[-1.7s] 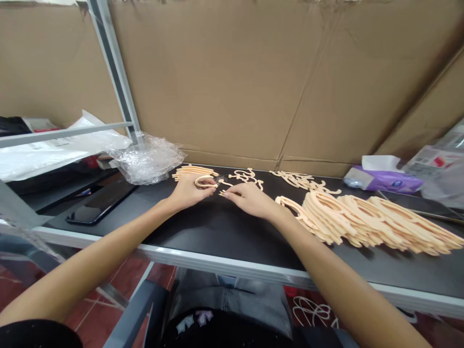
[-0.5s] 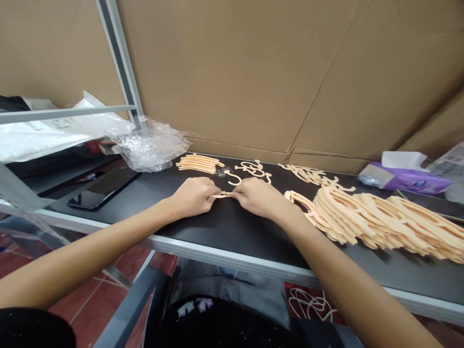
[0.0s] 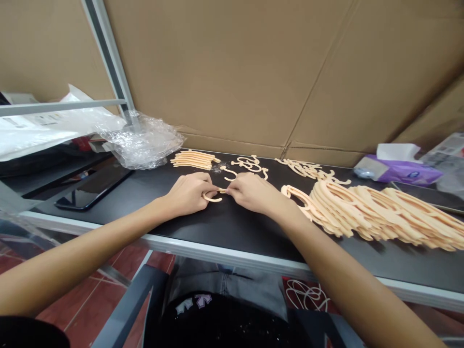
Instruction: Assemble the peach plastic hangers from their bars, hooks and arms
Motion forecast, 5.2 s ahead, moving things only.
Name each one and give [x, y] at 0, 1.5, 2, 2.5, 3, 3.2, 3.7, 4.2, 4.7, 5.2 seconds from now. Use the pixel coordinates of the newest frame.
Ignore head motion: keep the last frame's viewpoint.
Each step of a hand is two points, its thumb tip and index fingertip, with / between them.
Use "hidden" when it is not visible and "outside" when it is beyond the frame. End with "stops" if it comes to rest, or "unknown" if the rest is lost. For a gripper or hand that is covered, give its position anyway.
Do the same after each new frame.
peach plastic hanger hook: [211, 196] [209, 196] [210, 197] [209, 195] [210, 183] [211, 177] [215, 170] [214, 170] [213, 168] [212, 172]
peach curved hanger bar: [225, 191] [224, 190] [222, 190] [220, 189] [220, 187] stops
left hand: [212, 191]/[217, 195] [214, 193]/[215, 200] [214, 193]/[214, 200] [211, 191]/[214, 199] [212, 185]/[213, 192] [213, 183]/[212, 188] [215, 182]/[212, 186] [216, 181]/[213, 187] [213, 181]/[211, 187] [215, 181]/[215, 185]
right hand: [229, 189]/[231, 196] [231, 188]/[231, 193] [231, 187]/[228, 190] [227, 189]/[226, 189] [229, 188]/[223, 185] [229, 186]/[224, 185] stops

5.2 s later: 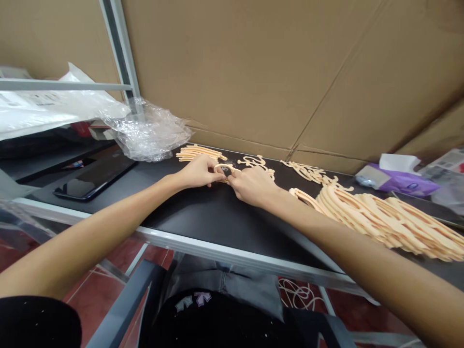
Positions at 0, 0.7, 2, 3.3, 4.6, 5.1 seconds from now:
peach plastic hanger hook: [220, 169] [215, 167] [221, 139] [217, 136] [213, 134] [212, 133]
peach curved hanger bar: [226, 181] [232, 177] [232, 171] hidden hidden hidden
left hand: [223, 178]/[223, 182] [228, 178]/[227, 175] [229, 162]/[225, 161] [217, 156]/[218, 155] stops
right hand: [236, 184]/[234, 185] [239, 181]/[239, 182] [241, 175]/[237, 177] [213, 172]/[215, 164] [206, 172]/[206, 166] [210, 167]/[214, 173]

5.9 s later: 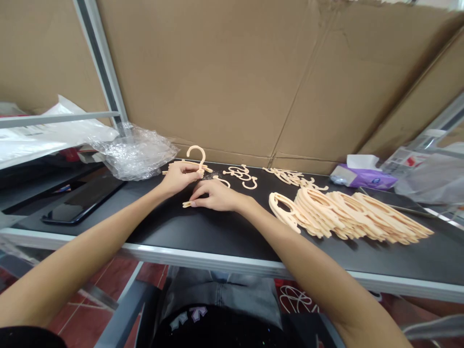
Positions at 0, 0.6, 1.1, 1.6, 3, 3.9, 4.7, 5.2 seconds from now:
peach plastic hanger hook: [197, 155] [202, 165] [211, 170] [207, 176] [202, 186] [200, 189] [200, 192] [198, 189]
peach curved hanger bar: [190, 204] [213, 183] [212, 185] [211, 186] [212, 186] [211, 186] [208, 189] [207, 186]
left hand: [205, 175]/[207, 172] [208, 183]/[206, 183] [209, 186]/[213, 182] [205, 185]/[208, 184] [200, 185]/[207, 188] [201, 186]/[203, 190] [195, 189]/[200, 194] [194, 186]/[199, 191]
right hand: [191, 205]/[189, 206] [215, 185]/[217, 191] [213, 186]/[215, 192] [214, 186]/[213, 191] [215, 185]/[216, 187] [215, 185]/[216, 187] [217, 189]/[215, 189] [214, 187]/[212, 188]

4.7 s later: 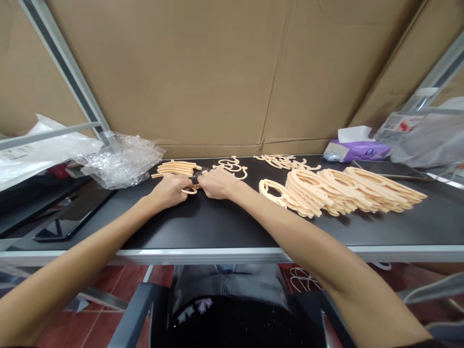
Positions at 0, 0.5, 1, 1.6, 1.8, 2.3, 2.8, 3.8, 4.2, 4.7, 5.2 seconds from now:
peach plastic hanger hook: [190, 190] [188, 187] [184, 179] [187, 152] [191, 153] [192, 168] [198, 181] [201, 186] [201, 185] [201, 186] [217, 182]
peach curved hanger bar: hidden hidden hidden [175, 182] [182, 181] [175, 195] [176, 201] [173, 203] [179, 202] [173, 203] [200, 198]
peach curved hanger bar: [198, 187] [196, 184] [194, 180] [198, 175] [201, 176] [207, 189] [219, 203] [219, 207] [219, 207] [216, 206] [233, 197]
left hand: [184, 188]/[190, 192] [182, 186]/[189, 190] [186, 179]/[188, 183] [190, 169]/[186, 164] [191, 172]/[190, 169] [192, 179]/[190, 183] [196, 188]/[193, 192] [172, 172]/[173, 173] [200, 186]/[202, 183] [191, 194]/[193, 191] [197, 201]/[198, 199]
right hand: [206, 185]/[204, 185] [203, 184]/[202, 185] [200, 183]/[200, 183] [197, 174]/[201, 182] [199, 175]/[203, 182] [201, 184]/[206, 191] [200, 192]/[208, 194] [222, 175]/[217, 178] [236, 161]/[233, 162] [213, 206]/[214, 209] [240, 199]/[235, 200]

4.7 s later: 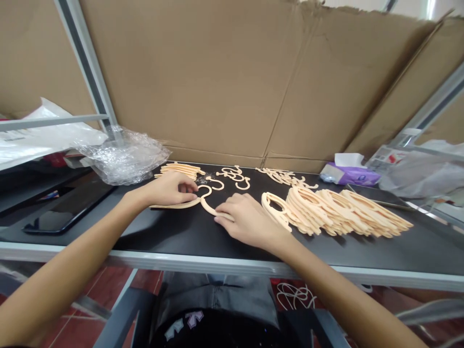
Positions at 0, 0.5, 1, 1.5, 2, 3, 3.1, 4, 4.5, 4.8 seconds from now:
peach plastic hanger hook: [205, 191] [221, 189] [222, 189] [222, 189] [222, 189] [222, 189] [222, 189] [222, 189] [218, 187] [198, 185]
peach curved hanger bar: [177, 206] [204, 204] [199, 204] [199, 204] [199, 204] [199, 204] [199, 204] [199, 204] [185, 205] [156, 214]
peach curved hanger bar: [218, 214] [236, 206] [243, 208] [243, 208] [243, 208] [243, 208] [243, 208] [243, 208] [251, 210] [233, 202]
peach curved hanger end arm: hidden hidden hidden hidden hidden hidden hidden [258, 154] [243, 165] [247, 159]
left hand: [197, 199]/[198, 196] [201, 207]/[201, 204] [210, 276]/[211, 221] [210, 271]/[210, 220] [211, 271]/[206, 221] [216, 272]/[207, 223] [216, 272]/[207, 223] [217, 242]/[211, 221] [246, 209]/[242, 212] [234, 203]/[232, 204]
right hand: [218, 214]/[218, 216] [245, 209]/[238, 210] [234, 276]/[234, 224] [232, 274]/[237, 225] [233, 274]/[238, 226] [291, 180]/[277, 176] unknown

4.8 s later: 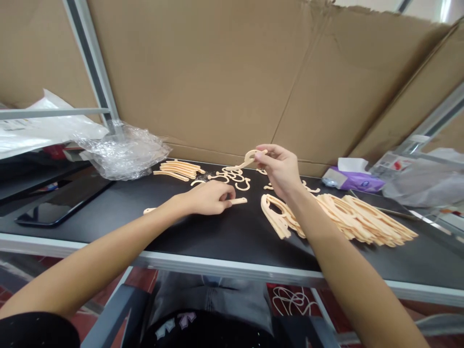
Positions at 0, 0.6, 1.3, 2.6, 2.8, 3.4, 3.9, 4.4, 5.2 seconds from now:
peach plastic hanger hook: [197, 184] [193, 172] [192, 174] [190, 169] [190, 169] stops
peach curved hanger bar: [152, 211] [155, 197] [166, 192] [168, 192] [168, 192] [170, 191] stops
peach curved hanger bar: [232, 202] [223, 201] stops
peach curved hanger end arm: [248, 159] [256, 161] [244, 179] [242, 198] stops
left hand: [233, 203]/[231, 205] [217, 203]/[220, 203] [222, 200]/[221, 202] [226, 200]/[226, 201] stops
right hand: [253, 155]/[256, 150] [264, 149]/[263, 150] [240, 181]/[238, 184] [243, 199]/[248, 204] [243, 198]/[248, 204] [245, 199]/[247, 205] [244, 199]/[247, 204] [239, 199]/[244, 205] [244, 200]/[249, 205]

